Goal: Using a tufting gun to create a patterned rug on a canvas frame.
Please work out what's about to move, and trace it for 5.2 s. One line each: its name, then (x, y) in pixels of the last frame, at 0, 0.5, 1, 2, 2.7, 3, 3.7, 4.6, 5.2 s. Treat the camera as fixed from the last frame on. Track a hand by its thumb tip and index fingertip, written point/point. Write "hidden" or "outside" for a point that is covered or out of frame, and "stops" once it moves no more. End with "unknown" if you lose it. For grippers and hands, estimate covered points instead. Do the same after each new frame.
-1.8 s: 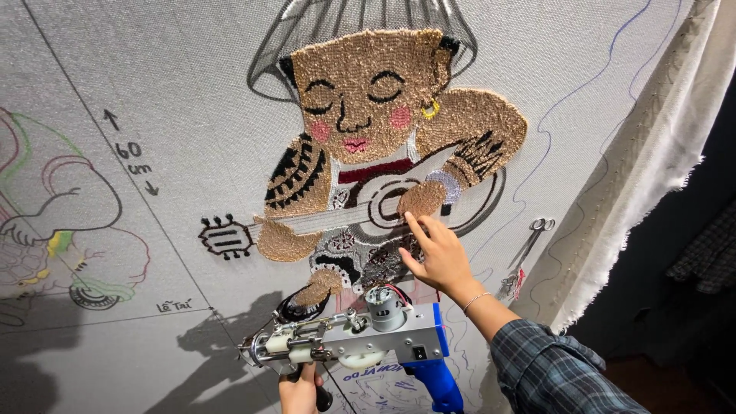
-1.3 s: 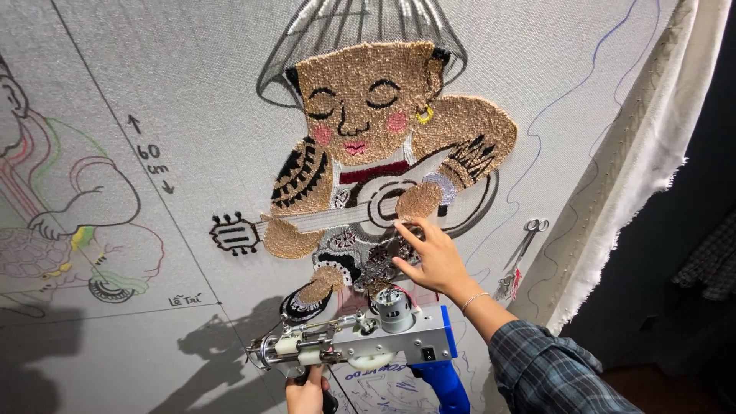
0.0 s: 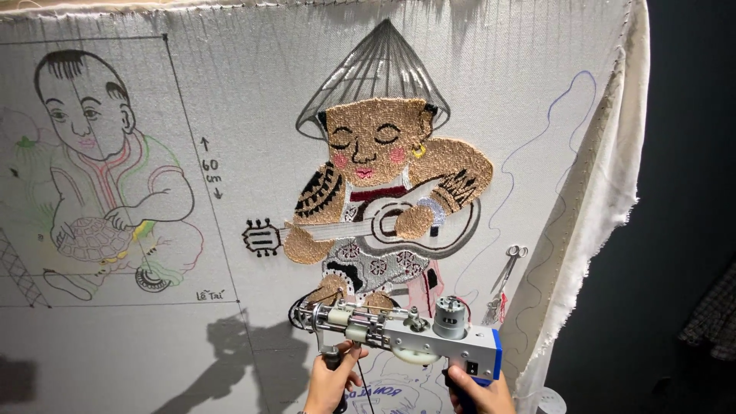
silver and blue tufting gun: (408, 334) (403, 337) (424, 337) (422, 339) (428, 346) (407, 362) outside (346, 407) (366, 387)
dark yarn strand: (365, 385) (366, 395) (381, 393) (382, 400) (380, 399) (378, 404) outside (412, 332) (410, 348)
left hand: (355, 349)/(358, 346) (358, 352)/(360, 352) (372, 346)/(376, 349) (375, 349)/(381, 354) (370, 348)/(374, 351) (357, 341)/(358, 346) (413, 383)/(418, 402) (413, 351)/(423, 342) (415, 355)/(425, 353)
right hand: (452, 368)/(457, 367) (448, 370)/(451, 375) (468, 366)/(471, 377) (466, 363)/(471, 377) (478, 380)/(471, 393) outside/(432, 401) (398, 329)/(388, 309) (432, 341)/(435, 349) (465, 308)/(461, 308)

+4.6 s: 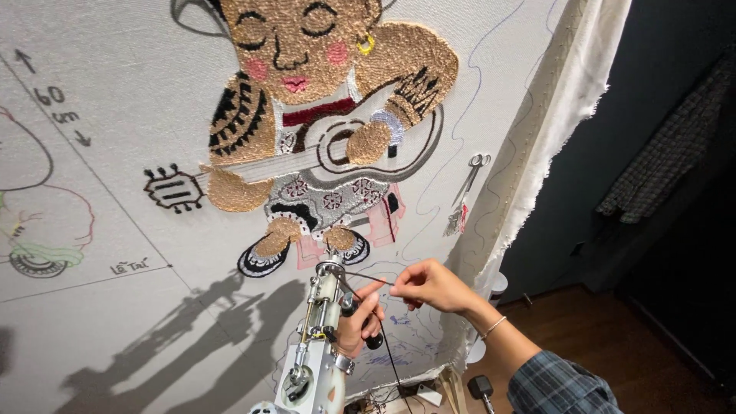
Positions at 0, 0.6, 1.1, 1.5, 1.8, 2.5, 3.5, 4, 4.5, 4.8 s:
silver and blue tufting gun: (306, 374) (326, 343) (310, 330) (315, 334) (314, 357) (305, 382) (306, 375) (309, 378) stops
small metal scissors: (473, 174) (473, 174) (468, 177) (477, 173) (463, 199) (386, 322) (373, 342) (366, 340) (366, 336) (368, 332)
dark yarn strand: (370, 278) (370, 290) (347, 299) (349, 300) (350, 292) (334, 302) (331, 297) (332, 298) stops
left hand: (373, 298)/(384, 284) (376, 297)/(386, 291) (356, 306)/(363, 302) (356, 306)/(364, 304) (357, 298)/(365, 297) (343, 308)/(352, 309) (340, 303)/(346, 303) (342, 305)/(348, 309) (344, 308)/(350, 309) (345, 311)/(352, 313)
right hand: (394, 289)/(398, 296) (427, 239)/(422, 238) (463, 181)/(469, 184) (473, 170)/(475, 173) (468, 185)/(467, 194) (397, 337)/(386, 340) (397, 342)/(379, 380) (381, 345)/(373, 368) (378, 343)/(373, 366) (386, 337)/(373, 363)

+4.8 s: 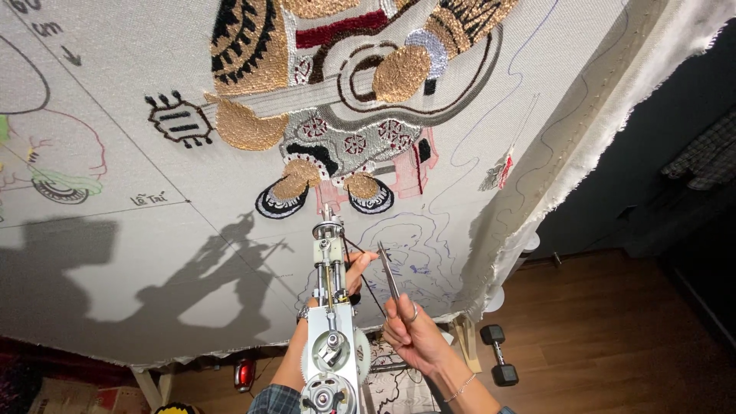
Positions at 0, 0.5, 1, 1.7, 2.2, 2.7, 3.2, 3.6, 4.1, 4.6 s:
silver and blue tufting gun: (331, 325) (328, 337) (329, 341) (338, 319) (336, 298) (346, 319) (356, 330) (356, 336) (359, 337) (363, 337)
small metal scissors: (393, 287) (392, 282) (406, 274) (503, 202) (570, 100) (499, 126) (400, 220) (405, 228) (398, 224) (376, 210)
wire yarn threader with red tassel: (507, 166) (507, 166) (507, 166) (507, 166) (507, 166) (466, 168) (427, 295) (407, 306) (410, 290) (386, 255)
dark yarn strand: (358, 248) (358, 251) (361, 254) (364, 258) (360, 262) (368, 256) (369, 261) (369, 261) (374, 265) (380, 298)
left hand: (369, 259)/(376, 261) (369, 260)/(378, 263) (372, 261)/(379, 267) (373, 263)/(381, 265) (368, 267)/(373, 269) (376, 259)/(385, 262) (375, 264)/(380, 266) (376, 265)/(382, 270) (380, 268)/(387, 272) (386, 270)/(390, 270)
right hand: (412, 291)/(395, 316) (409, 294)/(389, 314) (401, 288)/(402, 302) (483, 211)/(470, 225) (538, 98)/(549, 94) (476, 127)/(478, 126) (375, 237)/(370, 238) (377, 243)/(377, 249) (373, 237)/(373, 239) (354, 226)/(349, 227)

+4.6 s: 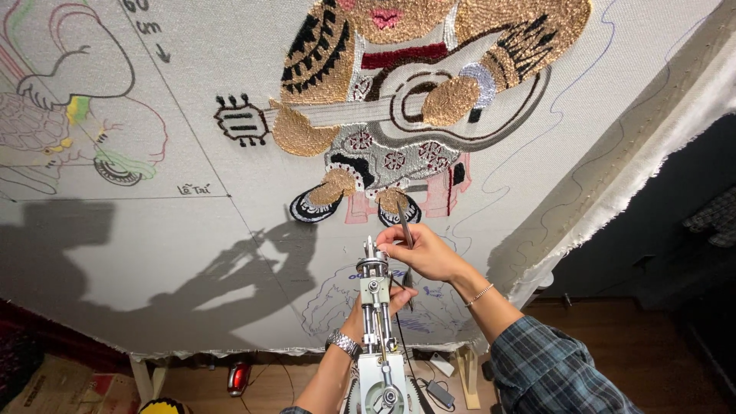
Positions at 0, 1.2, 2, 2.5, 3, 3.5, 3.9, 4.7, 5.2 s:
small metal scissors: (407, 235) (407, 225) (403, 228) (405, 232) (404, 229) (405, 229) (408, 234) (384, 219) (416, 220)
wire yarn threader with red tassel: (408, 279) (402, 271) (407, 277) (406, 281) (405, 276) (396, 279) (393, 284) (399, 295) (381, 274)
left hand: (409, 294)/(411, 295) (409, 295)/(401, 294) (405, 296)/(394, 270) (406, 297)/(396, 272) (408, 300)/(396, 267) (407, 298)/(395, 274) (407, 298)/(401, 275) (405, 295)/(405, 285) (398, 296)/(393, 266)
right hand: (384, 248)/(379, 248) (382, 244)/(376, 240) (381, 247)/(376, 244) (383, 255)/(374, 249) (381, 249)/(374, 251) (382, 249)/(375, 249) (387, 261)/(378, 254) (364, 244)/(364, 241) (383, 233)/(374, 227)

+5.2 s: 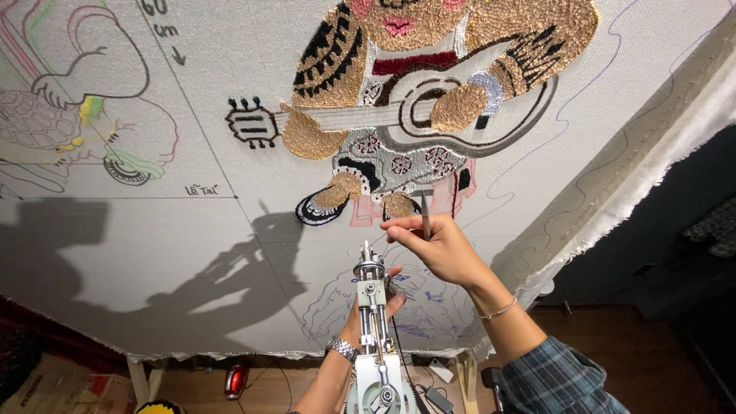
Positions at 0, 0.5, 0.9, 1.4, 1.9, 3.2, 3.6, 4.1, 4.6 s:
silver and blue tufting gun: (376, 359) (371, 359) (371, 360) (373, 361) (377, 364) (373, 364) (361, 367) (368, 358) (371, 353)
small metal scissors: (425, 222) (428, 235) (429, 244) (392, 258) (383, 252) (399, 235) (460, 252) (445, 281) (450, 268)
wire yarn threader with red tassel: (389, 276) (385, 278) (382, 278) (378, 264) (384, 267) (389, 277) (443, 266) (441, 329) (442, 319)
dark yarn strand: (396, 331) (392, 330) (391, 331) (394, 333) (396, 336) (372, 255) (396, 258) (410, 302) (412, 282)
left hand: (405, 298)/(399, 269) (400, 299)/(395, 269) (400, 298)/(392, 267) (391, 299)/(391, 270) (400, 302)/(397, 272) (404, 299)/(383, 318) (395, 301)/(383, 265) (400, 296)/(405, 285) (401, 291)/(401, 295)
right hand: (393, 234)/(384, 229) (395, 251)/(383, 248) (393, 258)/(381, 252) (381, 256)/(374, 241) (387, 259)/(371, 241) (377, 255)/(368, 257) (442, 268)/(440, 267) (424, 304)/(421, 304) (426, 287)/(425, 288)

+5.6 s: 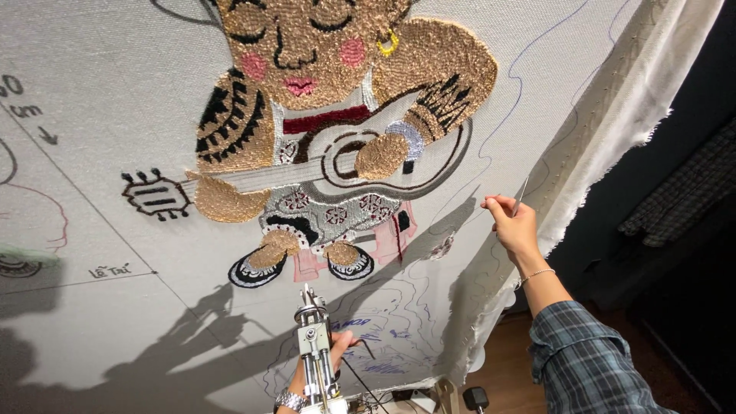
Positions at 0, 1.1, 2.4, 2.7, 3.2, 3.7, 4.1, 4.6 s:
small metal scissors: (519, 200) (495, 208) (487, 220) (472, 222) (470, 231) (487, 214) (485, 219) (490, 225)
right hand: (491, 200)/(486, 199) (474, 212)/(477, 213) (496, 218)/(487, 217) (482, 225)/(477, 225) (483, 225)/(476, 227) (467, 215)/(468, 218) (467, 213)/(465, 214) (502, 216)/(488, 213)

